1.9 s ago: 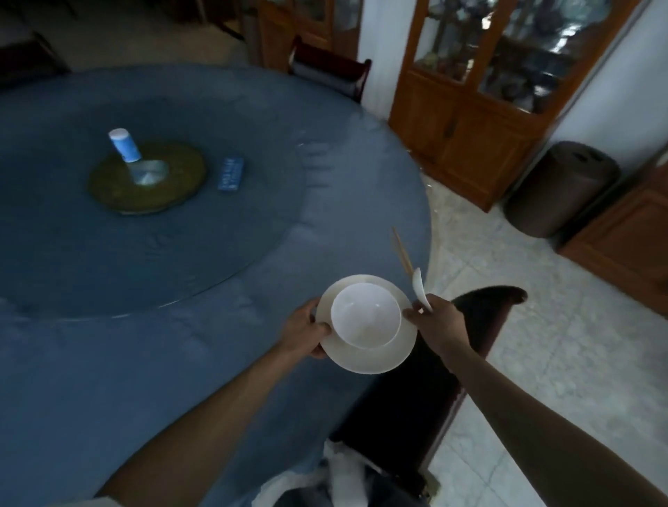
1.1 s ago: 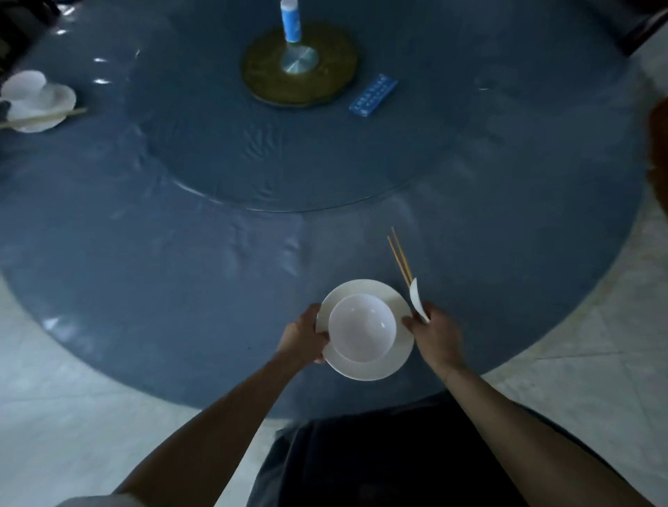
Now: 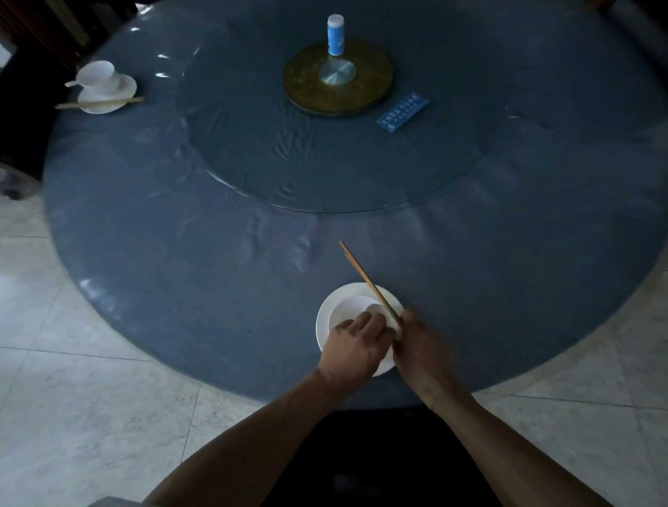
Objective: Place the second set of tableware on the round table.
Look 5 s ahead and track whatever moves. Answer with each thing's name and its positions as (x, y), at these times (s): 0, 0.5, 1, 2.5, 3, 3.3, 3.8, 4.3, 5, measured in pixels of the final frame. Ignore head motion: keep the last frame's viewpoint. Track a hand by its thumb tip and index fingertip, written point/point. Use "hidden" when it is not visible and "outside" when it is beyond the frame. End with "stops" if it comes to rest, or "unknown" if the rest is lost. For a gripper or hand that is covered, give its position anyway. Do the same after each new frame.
white soup spoon: (380, 315) (379, 334) (380, 336) (375, 333) (375, 333) (375, 333) (375, 333) hidden hidden
pair of wooden chopsticks: (388, 307) (409, 311) (417, 303) (394, 321) (394, 323) (394, 329) (357, 321) (357, 321) hidden
left hand: (381, 339)/(385, 337) (351, 359)/(356, 353) (355, 334)/(356, 333) (406, 383)/(407, 392) (405, 378)/(406, 388) (400, 385)/(398, 394) (275, 358)/(274, 358) (26, 330)/(34, 317) outside
right hand: (399, 328)/(404, 320) (393, 331)/(397, 338) (410, 319)/(416, 339) (398, 366)/(404, 366) (402, 367)/(403, 371) (408, 366)/(408, 371) (407, 291)/(408, 291) (97, 291)/(114, 277) outside

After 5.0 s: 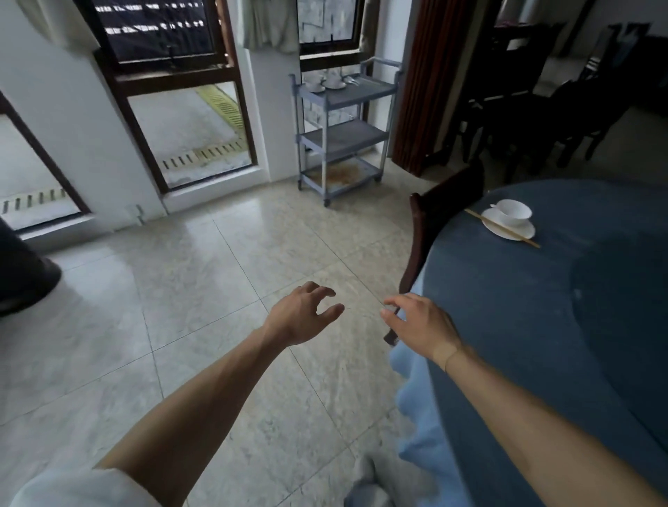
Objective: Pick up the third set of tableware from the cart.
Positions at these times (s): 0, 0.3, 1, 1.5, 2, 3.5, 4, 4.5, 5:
left hand: (341, 304)/(334, 294) (350, 256)/(343, 251) (348, 183)/(342, 184) (328, 153)/(326, 158) (341, 127)/(337, 134) (360, 81)/(358, 86) (367, 74)/(364, 79) (355, 77)/(353, 83) (337, 84)/(336, 90)
right hand: (383, 309)/(384, 303) (382, 255)/(382, 253) (371, 185)/(372, 188) (345, 154)/(347, 160) (353, 128)/(355, 135) (369, 79)/(370, 84) (379, 72)/(380, 76) (366, 73)/(365, 77) (354, 76)/(352, 78)

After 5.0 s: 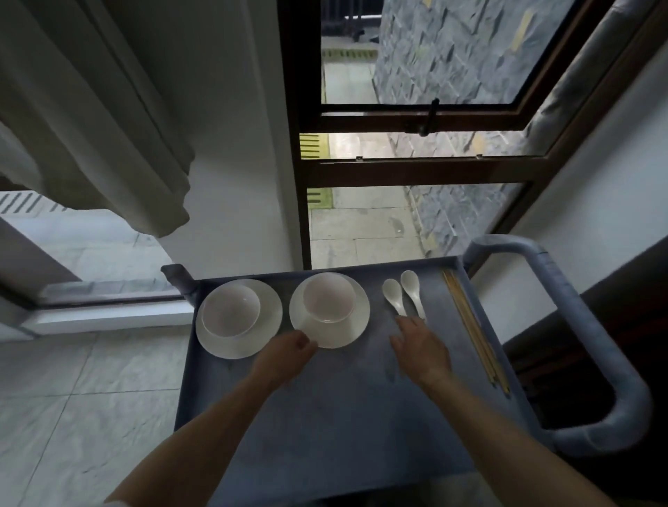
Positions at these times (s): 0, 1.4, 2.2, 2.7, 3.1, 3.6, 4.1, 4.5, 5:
white bowl on white plate: (329, 307) (350, 308) (344, 309) (355, 308) (357, 309) (358, 308) (404, 318) (475, 360) outside
white soup spoon: (396, 298) (395, 292) (419, 293) (442, 317) (442, 308) (440, 312) (460, 313) (541, 375) outside
pair of wooden chopsticks: (472, 329) (472, 329) (472, 329) (471, 321) (465, 323) (470, 318) (475, 331) (553, 393) outside
left hand: (314, 341)/(309, 348) (329, 328)/(316, 311) (321, 328)/(312, 310) (331, 327)/(324, 307) (332, 327)/(325, 310) (332, 325)/(324, 307) (370, 329)/(371, 306) (432, 358)/(441, 337) outside
right hand: (394, 330)/(395, 317) (396, 300)/(399, 300) (430, 301)/(430, 314) (468, 325)/(468, 327) (460, 322)/(465, 324) (456, 316)/(462, 321) (452, 324)/(455, 328) (528, 382)/(535, 387) outside

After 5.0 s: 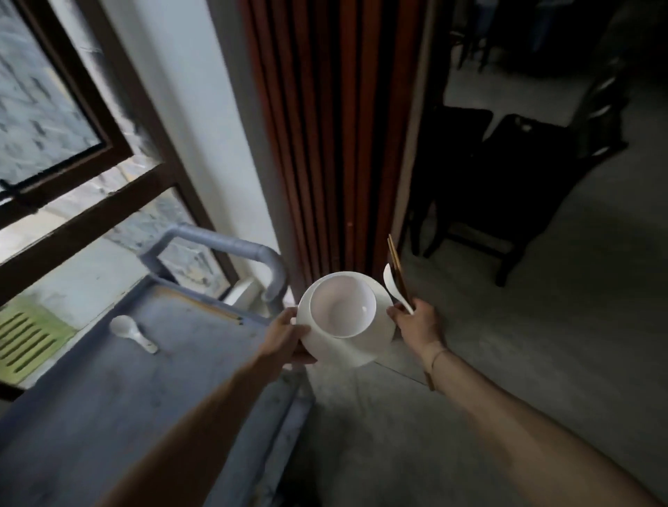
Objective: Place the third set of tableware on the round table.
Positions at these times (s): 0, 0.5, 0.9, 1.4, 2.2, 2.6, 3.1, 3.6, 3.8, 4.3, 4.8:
white bowl on white plate: (345, 317) (533, 344) outside outside outside outside outside outside outside hidden hidden
white soup spoon: (397, 289) (623, 343) outside outside outside outside outside outside hidden hidden hidden
pair of wooden chopsticks: (409, 306) (638, 376) outside outside outside outside outside outside hidden hidden hidden
left hand: (305, 332)/(310, 317) (488, 337)/(497, 326) (621, 336)/(635, 327) outside outside outside outside outside outside unknown
right hand: (388, 309)/(392, 312) (607, 362)/(609, 369) outside outside outside outside outside outside unknown

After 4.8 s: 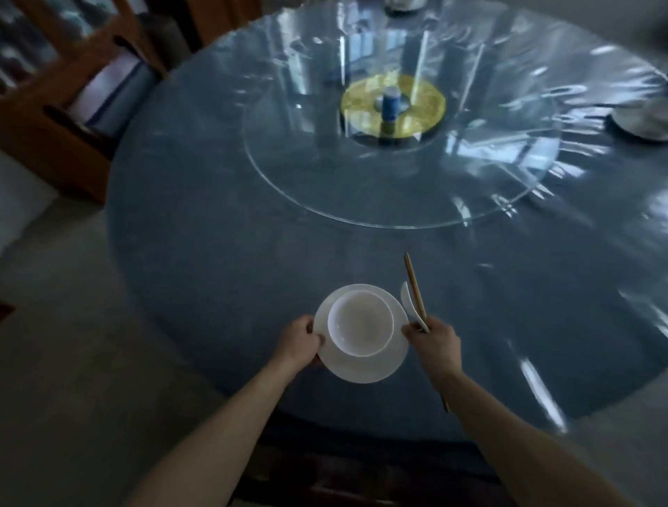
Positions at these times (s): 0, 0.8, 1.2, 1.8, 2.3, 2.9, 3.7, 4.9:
white soup spoon: (412, 306) (418, 324) (416, 324) (371, 335) (369, 333) (374, 341) stops
pair of wooden chopsticks: (426, 326) (429, 337) (450, 331) (400, 334) (402, 335) (445, 369) (406, 361) (401, 357)
left hand: (318, 336)/(325, 327) (336, 333)/(328, 329) (328, 323)/(321, 307) (383, 356)/(379, 355) (372, 355)/(369, 354) (404, 397)/(388, 400) (413, 403)/(409, 414) (396, 395)/(399, 406)
right hand: (407, 328)/(410, 333) (412, 341)/(414, 349) (441, 336)/(438, 351) (393, 335)/(389, 347) (398, 333)/(397, 343) (430, 356)/(421, 363) (410, 377)/(406, 384) (395, 384)/(394, 392)

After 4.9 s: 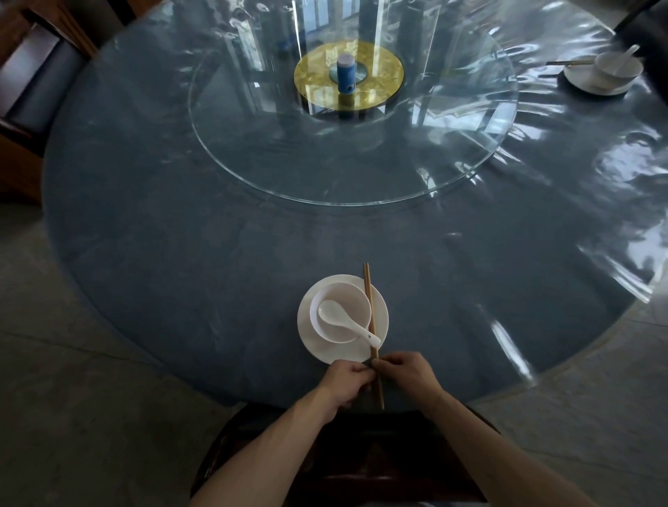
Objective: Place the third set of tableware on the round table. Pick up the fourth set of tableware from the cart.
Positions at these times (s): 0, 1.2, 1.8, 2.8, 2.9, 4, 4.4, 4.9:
pair of wooden chopsticks: (374, 335) (384, 356) hidden hidden hidden hidden hidden hidden
left hand: (373, 372)/(376, 381) (541, 349)/(535, 331) outside outside outside outside outside outside
right hand: (372, 361)/(371, 369) (614, 388)/(607, 394) outside outside outside outside outside outside

